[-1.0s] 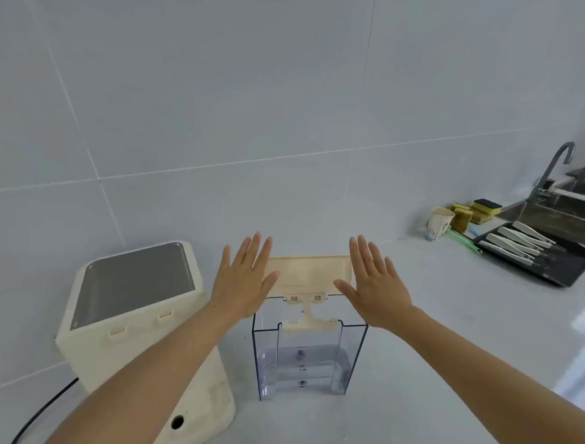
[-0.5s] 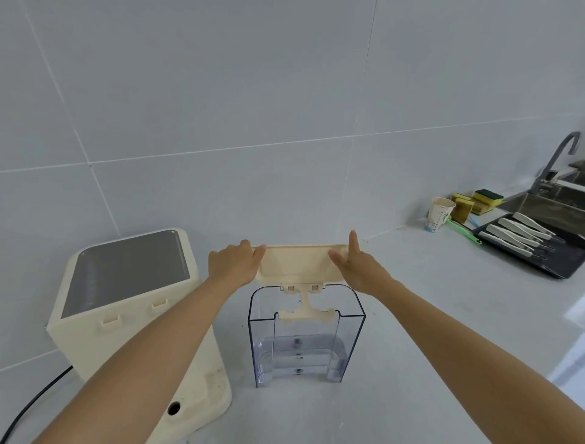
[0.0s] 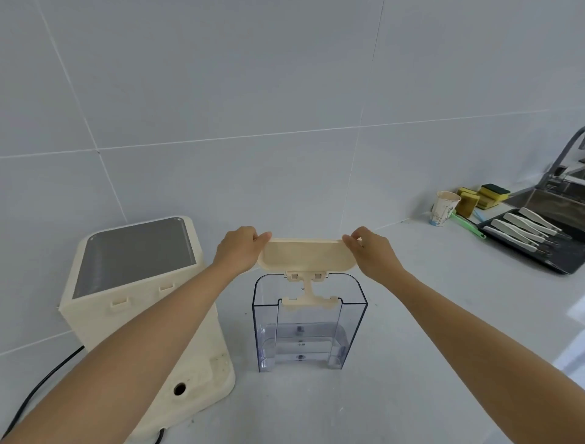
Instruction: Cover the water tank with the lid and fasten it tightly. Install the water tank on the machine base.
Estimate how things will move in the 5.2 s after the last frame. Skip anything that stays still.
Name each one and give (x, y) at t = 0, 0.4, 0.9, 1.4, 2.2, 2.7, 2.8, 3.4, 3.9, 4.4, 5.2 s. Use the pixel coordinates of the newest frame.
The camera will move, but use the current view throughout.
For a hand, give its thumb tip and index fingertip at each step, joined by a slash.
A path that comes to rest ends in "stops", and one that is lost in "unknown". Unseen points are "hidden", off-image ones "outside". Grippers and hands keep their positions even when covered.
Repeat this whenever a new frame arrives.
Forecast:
cream plastic tank lid: (306, 255) (307, 274) (307, 289) (307, 288) (312, 290) (306, 298) (302, 298) (302, 289) (298, 297) (293, 294) (300, 290)
clear plastic water tank: (305, 323) (305, 323) (305, 323) (305, 323) (313, 332) (307, 356) (298, 357) (292, 364) (290, 390) (298, 338) (299, 334)
left hand: (266, 231)/(252, 248) (270, 264)/(258, 272) (275, 305)/(258, 286) (280, 307)/(268, 277) (303, 323)/(279, 283) (301, 283)/(281, 256) (301, 278)/(287, 253) (325, 311)/(309, 270) (317, 325)/(305, 287) (276, 314)/(283, 281) (279, 335)/(255, 288)
right hand: (346, 235)/(351, 243) (345, 265)/(351, 275) (346, 297)/(354, 304) (338, 275)/(342, 257) (318, 290)/(344, 295) (307, 320)/(345, 326) (301, 324)/(336, 331) (303, 251)/(305, 241) (280, 269)/(283, 266) (310, 271)/(320, 274) (325, 325)/(337, 280)

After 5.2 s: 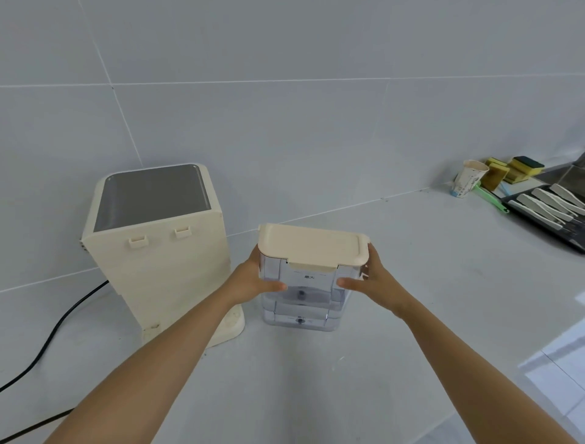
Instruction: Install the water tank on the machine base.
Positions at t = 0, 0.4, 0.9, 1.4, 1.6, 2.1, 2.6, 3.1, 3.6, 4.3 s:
cream plastic tank lid: (313, 245) (312, 244) (297, 225) (211, 190) (173, 188) (149, 192) (166, 226) (169, 238) stops
clear plastic water tank: (307, 288) (305, 288) (294, 278) (216, 263) (184, 265) (164, 264) (175, 287) (179, 294) (180, 295) (178, 299)
left hand: (288, 285)/(268, 241) (286, 284)/(269, 242) (272, 275)/(252, 242) (183, 265)/(156, 244) (145, 272)/(135, 230) (125, 276)/(104, 237) (141, 301)/(126, 259) (147, 306)/(130, 265) (148, 307)/(125, 263) (142, 312)/(112, 270)
right hand: (335, 280)/(351, 239) (324, 296)/(345, 261) (318, 284)/(330, 240) (252, 263)/(260, 231) (218, 264)/(219, 233) (194, 261)/(200, 229) (203, 287)/(210, 247) (203, 293)/(216, 251) (203, 294)/(215, 255) (211, 294)/(221, 248)

